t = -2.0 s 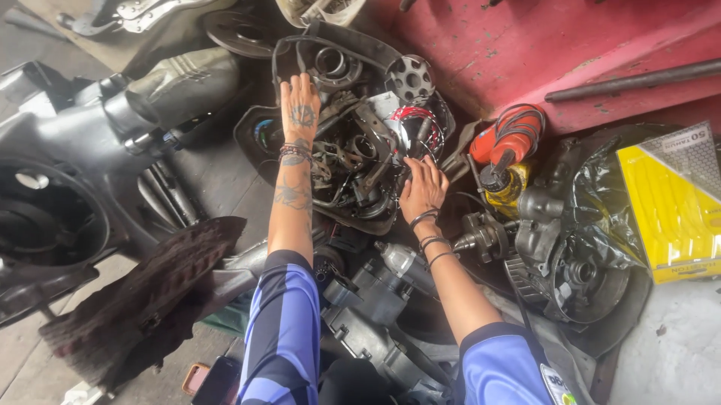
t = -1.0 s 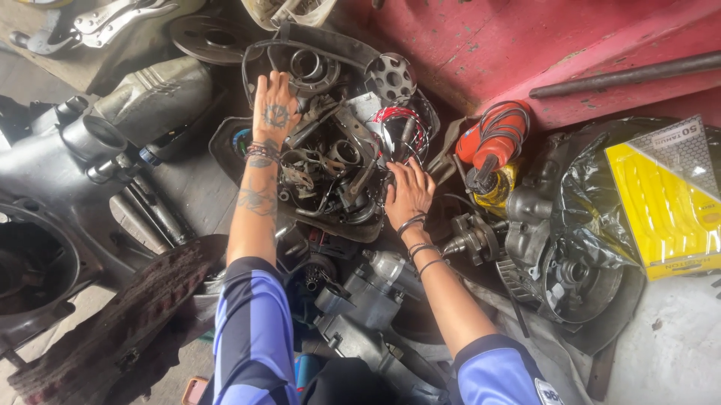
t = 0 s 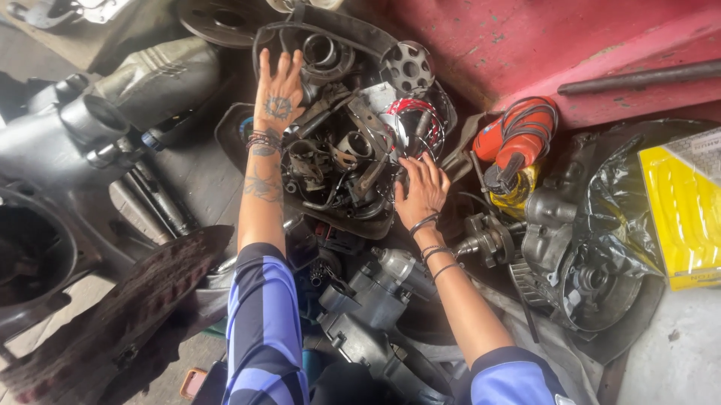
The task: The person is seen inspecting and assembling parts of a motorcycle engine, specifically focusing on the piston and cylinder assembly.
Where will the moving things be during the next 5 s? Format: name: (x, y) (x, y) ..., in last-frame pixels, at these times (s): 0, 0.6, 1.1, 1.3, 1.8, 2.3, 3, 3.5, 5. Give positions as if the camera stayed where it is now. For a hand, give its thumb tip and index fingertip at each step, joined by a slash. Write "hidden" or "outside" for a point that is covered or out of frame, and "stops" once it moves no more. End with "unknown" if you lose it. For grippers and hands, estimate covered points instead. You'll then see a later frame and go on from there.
small piston with connecting rod: hidden (307, 88) (287, 99) (270, 98) (286, 128) (263, 137) (239, 111) (226, 124) (243, 121)
left hand: (305, 111)/(293, 73) (308, 108)/(291, 74) (286, 110)/(263, 74) (243, 87)/(247, 87) (246, 104)/(268, 102) (259, 116)/(258, 105) (268, 113)/(216, 92) (251, 130)/(212, 111) (311, 85)/(318, 87)

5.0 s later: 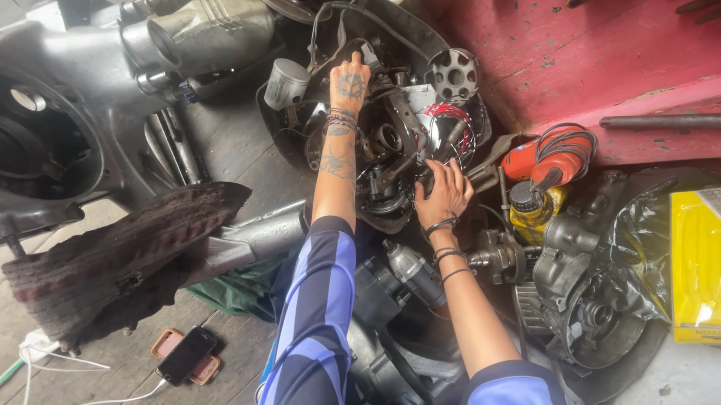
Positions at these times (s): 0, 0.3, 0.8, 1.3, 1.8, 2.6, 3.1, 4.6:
large silver piston: hidden hidden (357, 58) (363, 52) (396, 116) (399, 238) (454, 296) (398, 301)
left hand: (355, 75)/(361, 79) (353, 73)/(361, 81) (350, 69)/(351, 72) (337, 43)/(339, 48) (363, 136)/(372, 135) (379, 253)/(389, 254) (431, 302)/(424, 287) (369, 276)/(363, 256)
right hand: (419, 186)/(427, 163) (420, 186)/(427, 163) (419, 185)/(426, 163) (416, 185)/(424, 163) (412, 181)/(424, 160) (447, 223)/(454, 184) (442, 301)/(473, 266) (398, 349)/(442, 293)

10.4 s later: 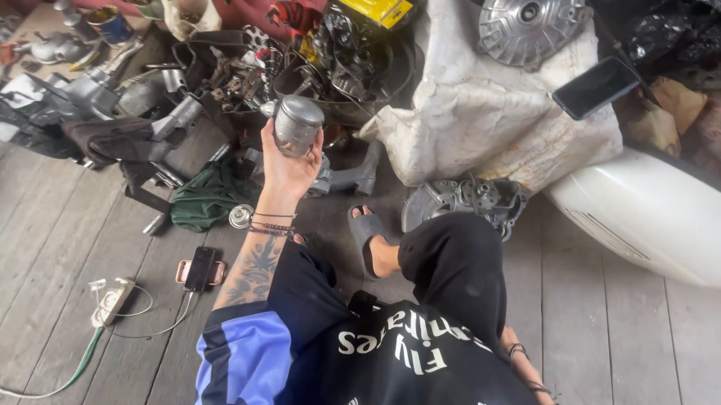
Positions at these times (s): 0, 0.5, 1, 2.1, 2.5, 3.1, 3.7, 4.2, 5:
large silver piston: (296, 125) (313, 151) (278, 184) (296, 164) (328, 122) (292, 135) (300, 140) (279, 147) (255, 184)
black folding stool: hidden (367, 301) (367, 301) (369, 330) (369, 332) (359, 309) (361, 332) (355, 314) (356, 317)
left hand: (272, 117)/(305, 124) (292, 138)/(311, 142) (258, 172)/(267, 172) (273, 152)/(287, 161) (309, 105)/(329, 126) (277, 129)/(288, 141) (284, 137)/(292, 146) (262, 145)/(272, 158) (227, 178)/(245, 176)

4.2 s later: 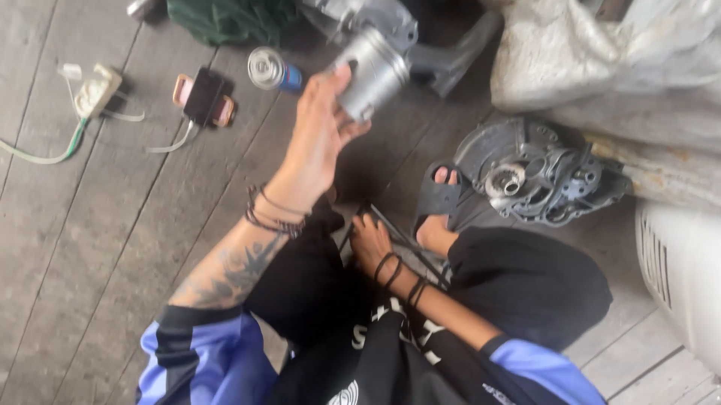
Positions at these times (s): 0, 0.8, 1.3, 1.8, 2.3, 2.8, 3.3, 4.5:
large silver piston: (370, 74) (314, 145) (346, 225) (397, 163) (391, 156) stops
black folding stool: (366, 239) (368, 257) (370, 254) (373, 244) (375, 238) (369, 243) (367, 253) (366, 260)
left hand: (345, 72)/(350, 77) (273, 132)/(301, 115) (370, 229)/(353, 189) (396, 180)/(397, 153) (382, 171)/(395, 148) (360, 239)/(352, 228) (353, 256)/(356, 249) (362, 248)/(362, 241)
right hand: (356, 240)/(357, 242) (380, 249)/(376, 238) (375, 240)/(377, 234) (366, 244)/(370, 232) (369, 242)/(370, 230) (374, 246)/(373, 236) (370, 249)/(366, 240) (376, 243)/(371, 241)

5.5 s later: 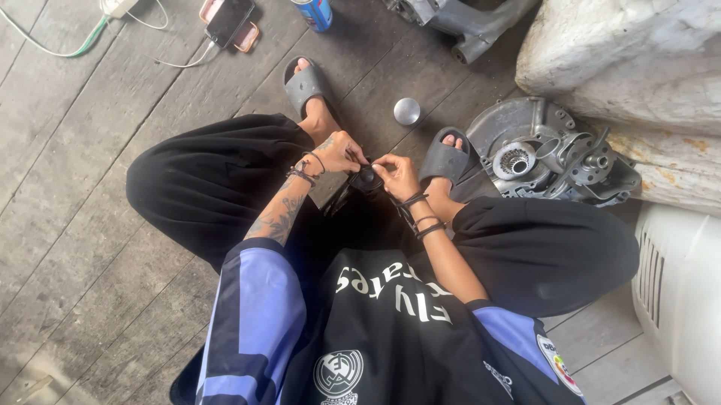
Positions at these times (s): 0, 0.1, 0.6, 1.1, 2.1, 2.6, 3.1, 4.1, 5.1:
black folding stool: (365, 197) (366, 195) (365, 196) (370, 200) (362, 198) (366, 198) (380, 192) (419, 230) (398, 212)
left hand: (359, 171)/(368, 163) (360, 171)/(368, 165) (358, 176)/(365, 165) (355, 188)/(356, 183) (352, 186)/(351, 184) (358, 191)/(354, 187) (367, 186)/(362, 161) (463, 169)/(474, 164) (409, 137)/(420, 88)
right hand: (376, 164)/(373, 162) (376, 163)/(373, 164) (387, 182)/(386, 176) (387, 190)/(387, 187) (356, 191)/(370, 162) (382, 195)/(379, 169) (398, 209)/(403, 179) outside (393, 193)/(397, 200)

